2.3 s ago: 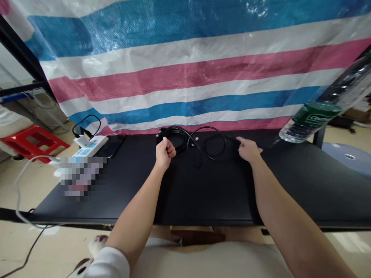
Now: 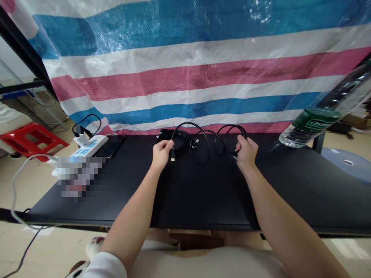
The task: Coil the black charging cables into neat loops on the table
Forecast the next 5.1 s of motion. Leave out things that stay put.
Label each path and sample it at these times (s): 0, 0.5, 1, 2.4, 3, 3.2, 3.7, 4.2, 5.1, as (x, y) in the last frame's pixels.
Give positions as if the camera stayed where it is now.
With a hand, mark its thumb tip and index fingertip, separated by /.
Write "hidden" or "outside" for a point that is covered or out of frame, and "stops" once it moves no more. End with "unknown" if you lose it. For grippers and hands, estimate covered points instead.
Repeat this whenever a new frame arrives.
bundle of coiled black cables: (175, 141) (175, 141) (175, 141) (168, 141) (193, 147) (209, 145) (219, 142) stops
left hand: (173, 140)/(173, 148) (180, 145)/(177, 155) (196, 157)/(190, 146) (166, 147)/(160, 141) (158, 146)/(159, 144) (159, 145)/(159, 144) (160, 144)/(159, 143) (162, 145)/(162, 144) (165, 147)/(166, 147)
right hand: (233, 133)/(236, 144) (233, 129)/(233, 144) (217, 136)/(223, 148) (176, 140)/(174, 139) (194, 162)/(200, 158) (207, 159)/(214, 156) (212, 153)/(220, 151) (230, 140)/(232, 140) (231, 145)/(233, 152)

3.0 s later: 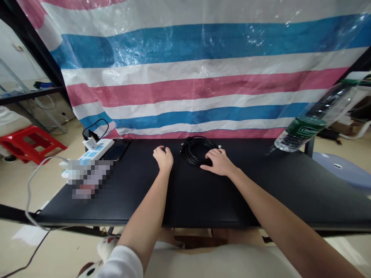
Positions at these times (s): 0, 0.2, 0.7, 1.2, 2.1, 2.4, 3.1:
bundle of coiled black cables: (198, 151) (214, 149) (223, 146) (224, 145) stops
left hand: (165, 149)/(165, 148) (165, 149)/(166, 147) (167, 148)/(166, 147) (169, 149)/(168, 148) (171, 151)/(172, 151) stops
right hand: (199, 165)/(204, 161) (211, 162)/(217, 159) (215, 156)/(222, 155) (231, 145)/(234, 145) (233, 149)/(235, 155) (235, 148)/(230, 147) (247, 141)/(243, 140)

